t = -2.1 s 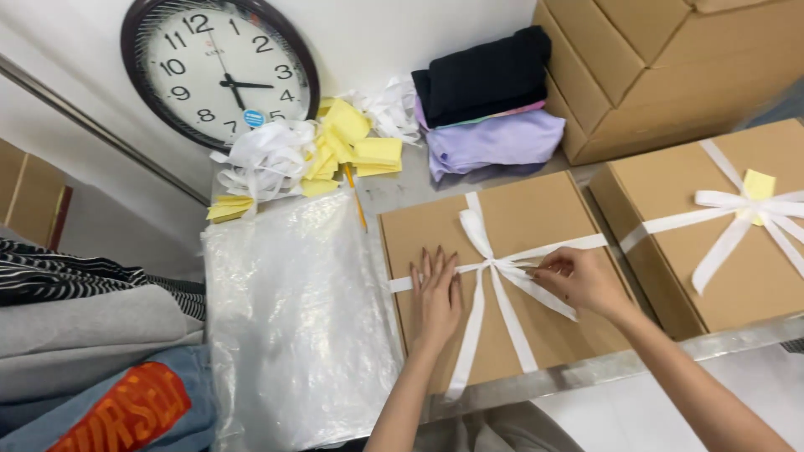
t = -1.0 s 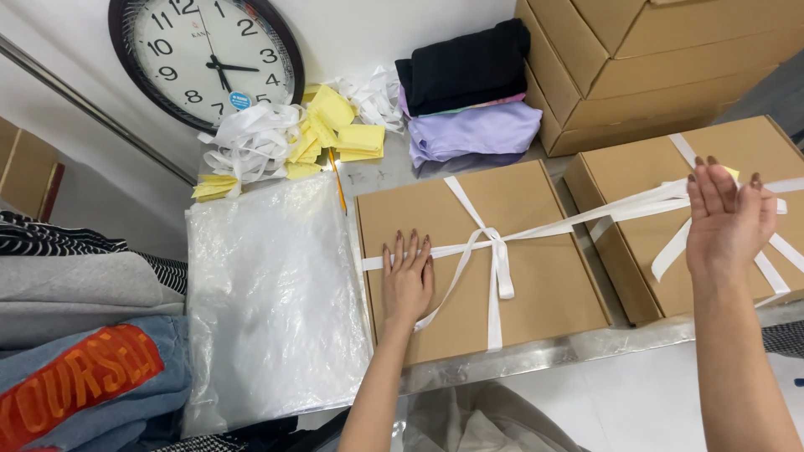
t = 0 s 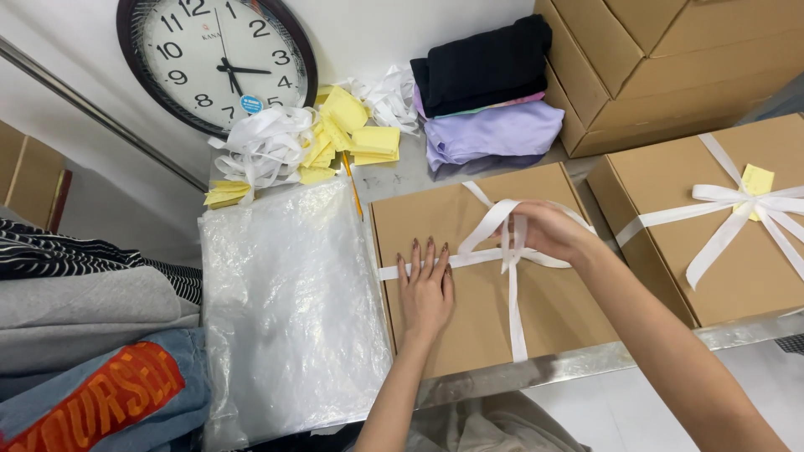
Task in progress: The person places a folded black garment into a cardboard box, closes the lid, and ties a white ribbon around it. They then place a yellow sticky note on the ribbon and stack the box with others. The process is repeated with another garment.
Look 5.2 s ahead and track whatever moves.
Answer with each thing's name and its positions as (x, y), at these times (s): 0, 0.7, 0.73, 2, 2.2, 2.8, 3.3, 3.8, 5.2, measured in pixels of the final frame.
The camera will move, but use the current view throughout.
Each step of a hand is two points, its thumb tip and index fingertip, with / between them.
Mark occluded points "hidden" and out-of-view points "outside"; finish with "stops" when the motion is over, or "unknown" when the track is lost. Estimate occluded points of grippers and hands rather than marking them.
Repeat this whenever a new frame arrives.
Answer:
brown cardboard box: (490, 272) (490, 272) (490, 272) (490, 272) (490, 272) (490, 272) (512, 267) (524, 264) (331, 295)
white ribbon: (510, 245) (543, 244) (544, 244) (578, 245) (608, 238) (571, 238) (551, 243) (552, 222) (524, 231)
left hand: (447, 272)/(448, 247) (444, 272)/(446, 247) (444, 272)/(446, 247) (448, 274)/(450, 250) (443, 270)/(443, 243) (367, 276)/(383, 291) (375, 258)/(393, 273) (439, 272)/(390, 261) (238, 353)/(248, 337)
right hand: (505, 208)/(494, 212) (635, 213)/(643, 188) (611, 221)/(618, 203) (622, 161)/(612, 166) (700, 137)/(689, 149) (437, 242)/(429, 232) (408, 275)/(415, 277) (385, 183)/(385, 182) (467, 241)/(486, 194)

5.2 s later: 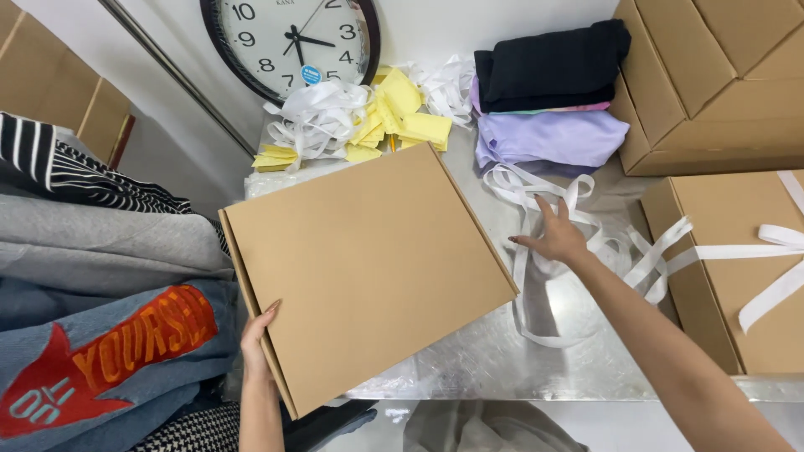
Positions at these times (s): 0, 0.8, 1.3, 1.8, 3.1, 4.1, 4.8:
brown cardboard box: (367, 270) (469, 260) (503, 260) stops
white ribbon: (572, 239) (627, 218) (580, 239) (553, 216) (523, 222) (497, 237) (451, 222)
left hand: (272, 309)/(282, 297) (365, 264)/(375, 256) (482, 248)/(446, 181) (372, 227)/(385, 228) (314, 231)/(304, 237) (537, 246)/(476, 142) (454, 167)/(464, 173)
right hand: (511, 239)/(538, 195) (688, 159)/(678, 154) (513, 180)/(494, 180) (577, 115)/(569, 113) (646, 98)/(629, 82) (557, 208)/(545, 206) (494, 231)/(500, 173)

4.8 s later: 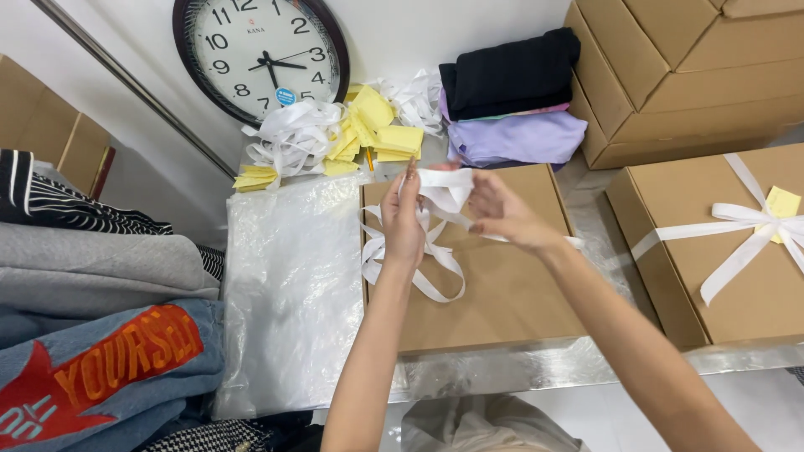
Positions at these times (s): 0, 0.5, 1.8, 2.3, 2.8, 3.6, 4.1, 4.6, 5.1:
white ribbon: (421, 226) (412, 251) (440, 249) (424, 237) (354, 242) (395, 216) (359, 215) (313, 131) (298, 104)
left hand: (418, 173)/(428, 179) (355, 193)/(352, 207) (301, 203)/(306, 203) (412, 200)/(434, 202) (297, 184)/(322, 190) (407, 192)/(412, 197) (322, 185)/(349, 165) (297, 139)/(306, 138) (291, 108)/(296, 112)
right hand: (463, 232)/(464, 176) (498, 262)/(493, 253) (513, 240)/(514, 231) (419, 184)/(415, 159) (422, 298)/(415, 291) (437, 170)/(433, 166) (372, 245)/(375, 203) (324, 119)/(328, 113) (311, 83)/(320, 92)

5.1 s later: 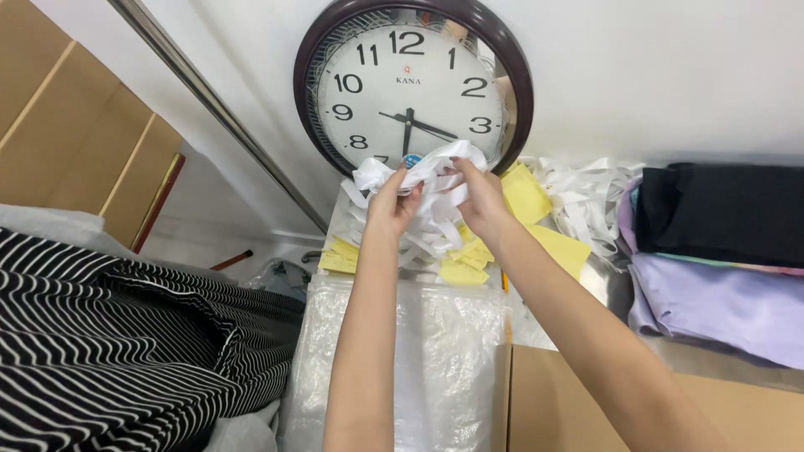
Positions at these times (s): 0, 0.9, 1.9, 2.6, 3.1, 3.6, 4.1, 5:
brown cardboard box: (666, 421) (666, 421) (614, 432) outside outside outside outside outside
white ribbon: (421, 173) (420, 196) hidden hidden hidden hidden hidden hidden
left hand: (406, 167)/(408, 168) (373, 196)/(373, 206) outside outside outside outside outside outside/(678, 398)
right hand: (451, 157)/(454, 164) (520, 239)/(520, 243) outside outside outside outside outside outside

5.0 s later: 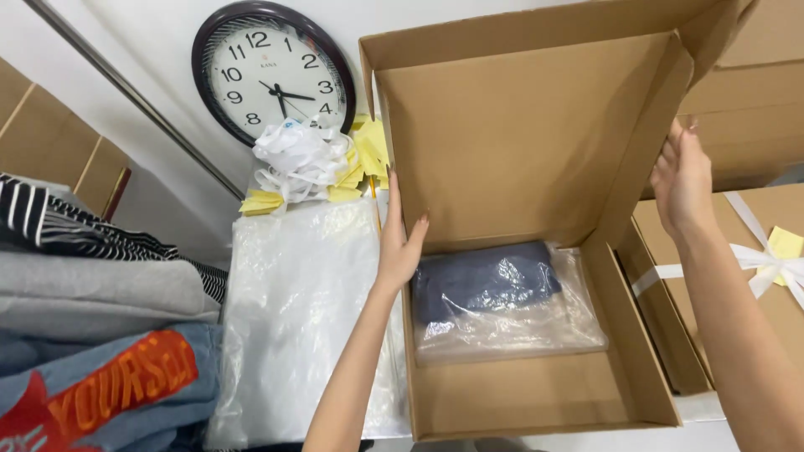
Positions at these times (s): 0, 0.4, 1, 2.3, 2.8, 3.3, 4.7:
brown cardboard box: (515, 245) (507, 242) (506, 244) (506, 244) (506, 244) (506, 244) (494, 239)
navy garment in clear plastic bag: (496, 295) (496, 295) (496, 295) (514, 297) (307, 260) (308, 285) (300, 294)
left hand: (424, 212)/(391, 172) (422, 223)/(400, 194) (427, 313)/(402, 292) (427, 286)/(427, 301) (220, 279)/(239, 288) (248, 296)/(251, 305) (387, 219)/(383, 210)
right hand: (688, 129)/(655, 105) (611, 179)/(616, 169) (582, 287)/(579, 268) (605, 268)/(606, 270) (405, 218)/(406, 219) (374, 253)/(376, 255) (592, 195)/(590, 190)

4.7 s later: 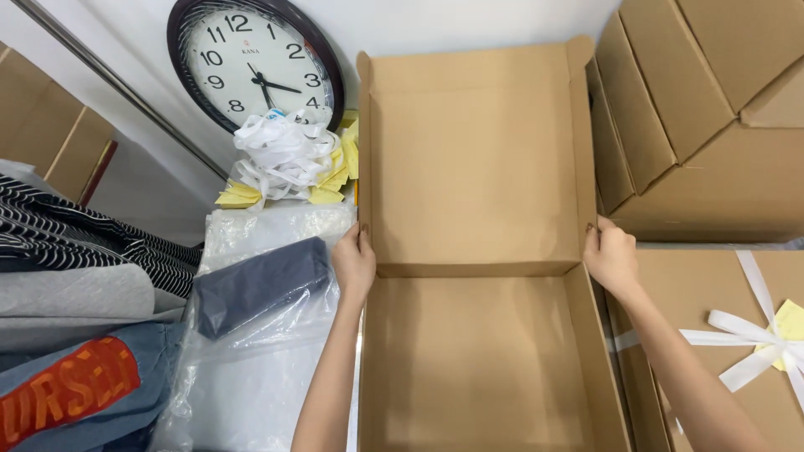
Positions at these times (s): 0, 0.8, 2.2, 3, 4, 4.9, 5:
brown cardboard box: (477, 266) (487, 295) (492, 372) outside (544, 447) (476, 377) (472, 356)
left hand: (362, 234)/(361, 222) (367, 291)/(354, 259) (351, 430)/(355, 398) (326, 447)/(331, 378) outside/(331, 386) (340, 421)/(333, 415) (328, 409)/(322, 399)
right hand: (594, 229)/(593, 222) (582, 286)/(581, 269) outside/(641, 409) outside outside/(782, 412) outside/(616, 431) outside/(618, 428)

